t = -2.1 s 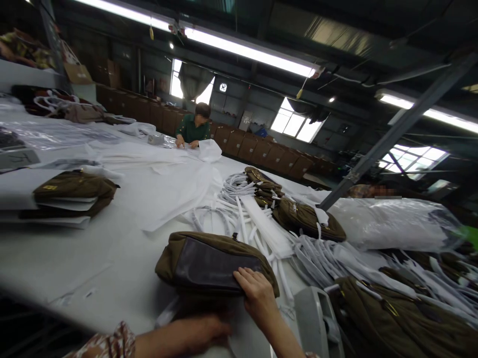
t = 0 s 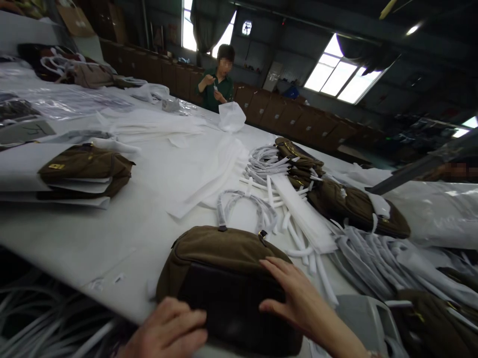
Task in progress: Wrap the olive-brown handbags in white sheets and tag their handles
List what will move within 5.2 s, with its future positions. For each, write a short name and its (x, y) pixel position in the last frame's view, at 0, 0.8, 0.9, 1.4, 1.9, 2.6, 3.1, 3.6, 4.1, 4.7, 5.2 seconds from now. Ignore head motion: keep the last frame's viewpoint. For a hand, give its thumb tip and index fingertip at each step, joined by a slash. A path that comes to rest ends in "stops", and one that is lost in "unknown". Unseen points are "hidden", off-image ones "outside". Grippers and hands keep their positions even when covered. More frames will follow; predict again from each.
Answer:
olive-brown handbag: (232, 288) (226, 290) (227, 287) (223, 289) (229, 284) (226, 286) (224, 277) (227, 273) stops
right hand: (263, 303)/(259, 259) (278, 313)/(269, 301) (260, 306)/(260, 284) (252, 292)/(253, 283) (265, 302)/(265, 299) (252, 290)/(251, 284) (252, 283)/(251, 279) (249, 290)/(244, 287) (252, 288)/(252, 286) (250, 283)/(248, 275) (269, 303)/(272, 281)

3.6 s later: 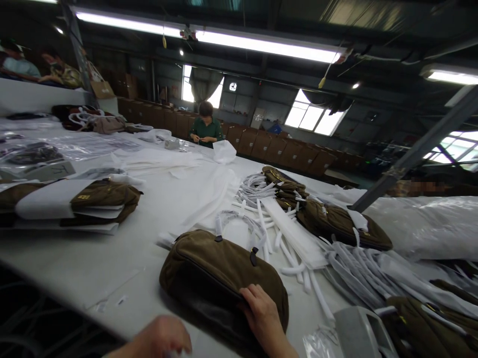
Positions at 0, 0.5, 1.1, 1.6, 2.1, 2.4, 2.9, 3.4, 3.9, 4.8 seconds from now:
olive-brown handbag: (223, 286) (219, 284) (220, 280) (219, 282) (218, 277) (216, 283) (216, 284) (218, 283) (214, 286) (212, 289)
right hand: (243, 301)/(239, 297) (245, 297)/(245, 294) (244, 292)/(242, 284) (262, 312)/(262, 289) (264, 305)/(260, 311) (277, 315)/(261, 300) (269, 322)/(266, 308) outside outside (281, 325)/(283, 308)

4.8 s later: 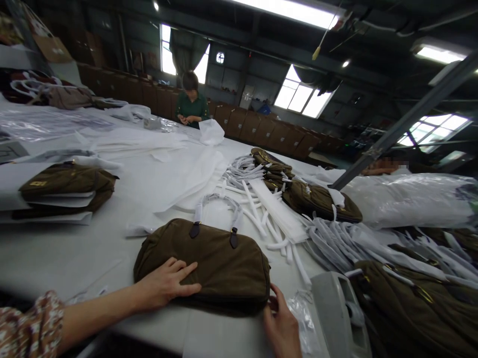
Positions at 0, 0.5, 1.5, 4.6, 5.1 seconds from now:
olive-brown handbag: (203, 266) (204, 261) (208, 258) stops
white foam tube: hidden (256, 200) (253, 191) (269, 225) (268, 224)
short white padding sheet: (279, 211) (279, 211) (279, 211) (261, 195) (259, 192)
left hand: (175, 281)/(200, 283) (200, 281)/(212, 257) unknown
right hand: (267, 293)/(269, 278) (216, 290)/(218, 262) (252, 210)/(250, 211) (265, 202)/(264, 204) (264, 205)/(266, 203)

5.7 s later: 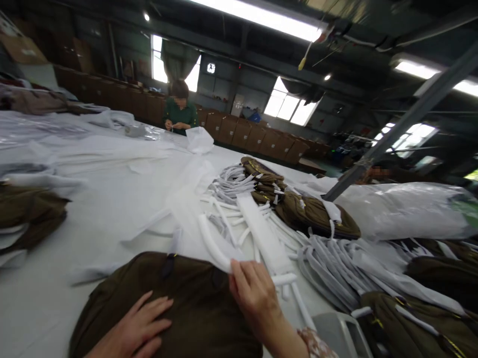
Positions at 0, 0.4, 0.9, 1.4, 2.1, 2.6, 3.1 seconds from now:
olive-brown handbag: (168, 310) (168, 310) (168, 310) (168, 310) (168, 310) (168, 310) (171, 333)
white foam tube: (228, 265) (184, 354) outside (189, 342) (180, 344) (183, 343) outside
short white padding sheet: (205, 231) (153, 336) (156, 341) (165, 337) (166, 340) (169, 340) outside
left hand: (159, 338)/(172, 322) (150, 321)/(155, 312) (149, 331)/(159, 328) (137, 354)/(161, 336) (133, 355)/(166, 349) outside/(167, 332) outside/(177, 349)
right hand: (233, 272)/(227, 261) outside/(176, 351) outside (176, 343)/(169, 342) outside/(175, 324) (185, 339)/(180, 344) outside

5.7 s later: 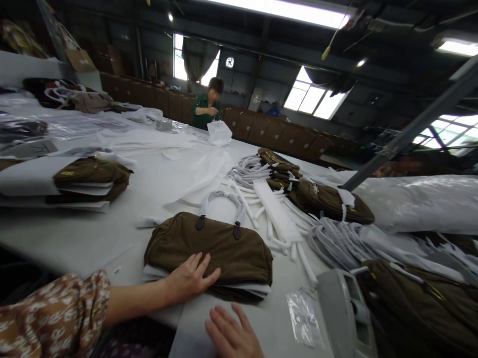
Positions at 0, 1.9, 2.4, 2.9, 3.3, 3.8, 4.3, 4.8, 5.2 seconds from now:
long white wrapping strip: (196, 328) (227, 197) (214, 251) (214, 256) (213, 246) (211, 249) (210, 254) (211, 268) (214, 264)
left hand: (205, 279)/(218, 270) (208, 272)/(223, 269) (205, 281)/(220, 269) (208, 283)/(218, 262) (203, 283)/(214, 261) (201, 286)/(212, 263) stops
right hand: (214, 336)/(206, 320) (232, 173)/(233, 177) (237, 275)/(218, 257) (231, 297)/(217, 269) (218, 254)/(217, 243) (210, 291)/(214, 262) (216, 300)/(212, 276) (212, 348)/(197, 327) (219, 310)/(205, 308)

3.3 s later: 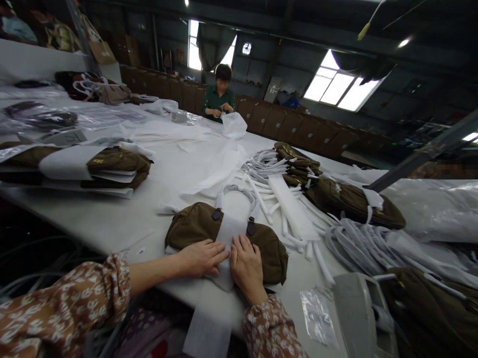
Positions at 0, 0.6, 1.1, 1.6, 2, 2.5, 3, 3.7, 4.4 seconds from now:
long white wrapping strip: (230, 239) (229, 241) (228, 244) (229, 256) (231, 254) (232, 249) (230, 243) (236, 240) (230, 251)
left hand: (220, 273)/(230, 253) (218, 276)/(229, 255) (214, 275)/(227, 258) (215, 273)/(229, 257) (217, 275)/(229, 257) (221, 255)/(217, 260) (220, 249)/(222, 241) (227, 304)/(240, 260) (224, 294)/(236, 271)
right hand: (234, 247)/(233, 236) (225, 280)/(230, 254) (231, 290)/(228, 267) (228, 333)/(215, 313) (236, 300)/(222, 297) (242, 254)/(242, 253) (229, 270)/(230, 250) (225, 273)/(235, 251) outside

